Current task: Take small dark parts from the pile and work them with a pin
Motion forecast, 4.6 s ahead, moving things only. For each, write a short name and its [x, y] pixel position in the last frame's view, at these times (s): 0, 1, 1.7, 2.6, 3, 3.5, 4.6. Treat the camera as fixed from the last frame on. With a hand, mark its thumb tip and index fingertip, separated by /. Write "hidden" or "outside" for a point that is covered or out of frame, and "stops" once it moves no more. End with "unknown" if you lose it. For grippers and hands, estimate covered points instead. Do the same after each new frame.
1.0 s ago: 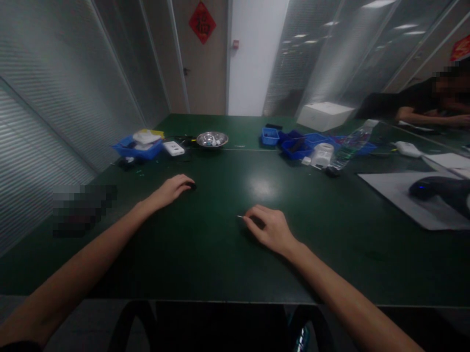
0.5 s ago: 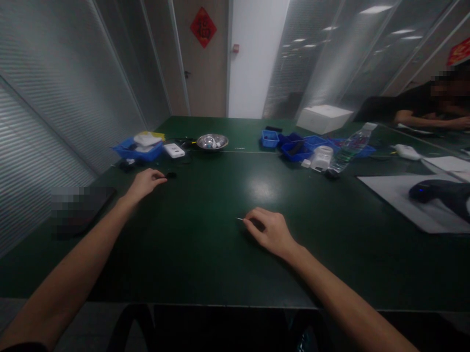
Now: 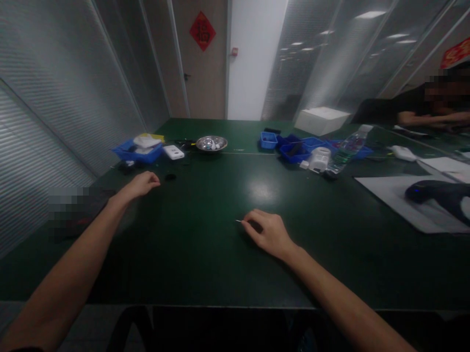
small black plastic part: [170, 177] [170, 177] [170, 177] [170, 177] [230, 225] [230, 226] [199, 194]
left hand: [160, 185]/[158, 184] [159, 171]/[162, 170] [168, 173]/[168, 172] [171, 180]/[174, 177] [226, 225]/[230, 221] [231, 231]/[234, 226] [194, 194]/[201, 192]

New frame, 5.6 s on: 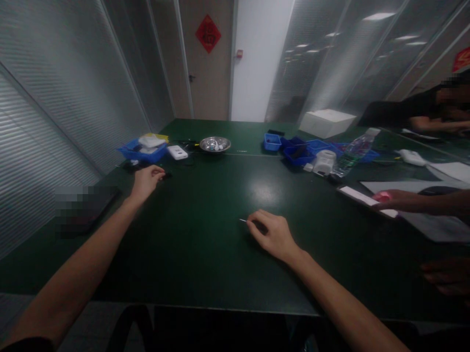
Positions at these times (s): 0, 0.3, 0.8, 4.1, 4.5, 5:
small black plastic part: [167, 176] [167, 176] [167, 176] [167, 175] [218, 198] [243, 228]
thin metal pin: [243, 221] [243, 221] [243, 221] [218, 248] [253, 214] [254, 230]
left hand: [165, 174]/[165, 172] [167, 176]/[167, 173] [172, 177]/[172, 175] [168, 174]/[167, 173] [217, 198]/[219, 197] [245, 231]/[247, 228]
right hand: [251, 223]/[249, 225] [250, 223]/[249, 225] [250, 224]/[249, 226] [264, 247]/[256, 252] [259, 222]/[256, 217] [261, 234]/[260, 236]

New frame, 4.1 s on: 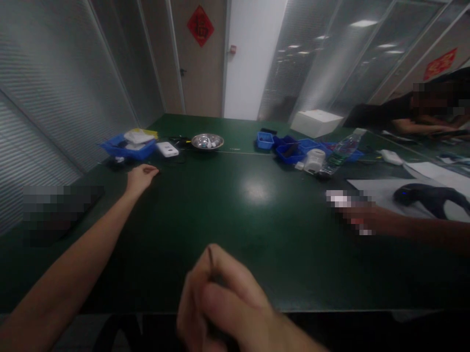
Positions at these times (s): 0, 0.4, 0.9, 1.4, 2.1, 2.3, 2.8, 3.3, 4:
small black plastic part: [156, 173] [210, 197] [236, 227] [238, 228] [236, 226] [237, 226] [235, 226] stops
thin metal pin: [210, 253] [246, 213] [247, 229] [247, 230] [247, 227] [243, 228] [245, 227] [245, 227] [240, 224]
left hand: [157, 172]/[155, 171] [209, 197]/[211, 196] [238, 230]/[240, 227] stops
right hand: [260, 250]/[251, 255] [252, 221]/[249, 216] [254, 233]/[253, 235] [253, 233]/[252, 235] [253, 230]/[253, 233] [248, 231]/[248, 234] [251, 231]/[250, 233] [252, 231]/[251, 233] [243, 227]/[243, 229]

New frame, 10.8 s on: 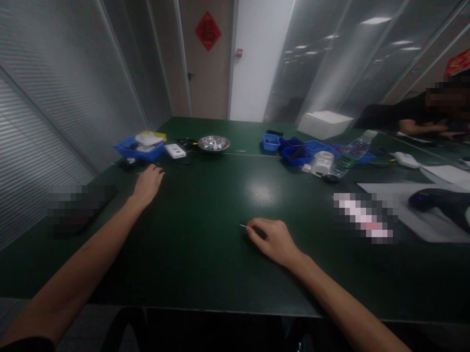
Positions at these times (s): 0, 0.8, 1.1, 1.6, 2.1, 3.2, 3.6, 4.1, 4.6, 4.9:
small black plastic part: [158, 174] [158, 174] [158, 174] [158, 174] [160, 174] [235, 225] stops
thin metal pin: [244, 226] [244, 227] [244, 226] [244, 226] [244, 226] [247, 228] [246, 231] [250, 218] [245, 226] [251, 221]
left hand: [163, 174]/[165, 172] [154, 169]/[154, 166] [156, 170]/[155, 167] [160, 173]/[159, 170] [159, 174]/[156, 172] [237, 231]/[242, 226] [238, 231]/[242, 227] [239, 232]/[244, 219] [239, 233]/[242, 225] [237, 232]/[240, 219]
right hand: [250, 229]/[248, 232] [250, 229]/[248, 231] [250, 229]/[248, 232] [249, 229]/[248, 232] [250, 230]/[248, 231] [253, 232]/[255, 234] [253, 234]/[255, 237] [254, 223]/[255, 227] [252, 229]/[252, 232] [256, 223]/[257, 227]

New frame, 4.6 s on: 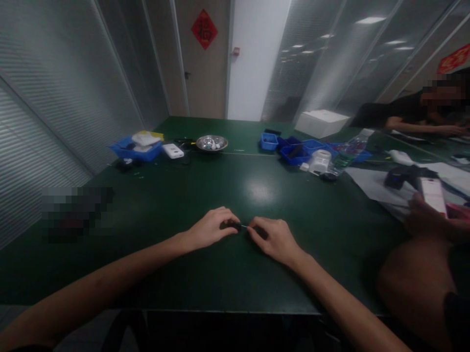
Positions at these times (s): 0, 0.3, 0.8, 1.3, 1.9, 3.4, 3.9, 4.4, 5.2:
small black plastic part: [236, 227] [235, 226] [217, 200] [165, 176] [164, 177] [164, 177] [164, 177] [183, 192] [233, 230]
thin metal pin: [245, 226] [250, 221] [256, 215] [256, 216] [255, 215] [253, 216] [253, 217] [250, 218] [242, 232]
left hand: [238, 233]/[242, 225] [237, 232]/[240, 219] [218, 204]/[220, 198] [161, 177]/[164, 172] [156, 177]/[154, 178] [165, 177]/[164, 175] [164, 175]/[163, 174] unknown
right hand: [251, 229]/[251, 232] [255, 223]/[257, 227] [260, 218]/[261, 222] [259, 219]/[260, 223] [259, 219]/[260, 223] [258, 220]/[259, 223] [258, 220]/[259, 223] [254, 222]/[255, 225] [249, 235]/[249, 237]

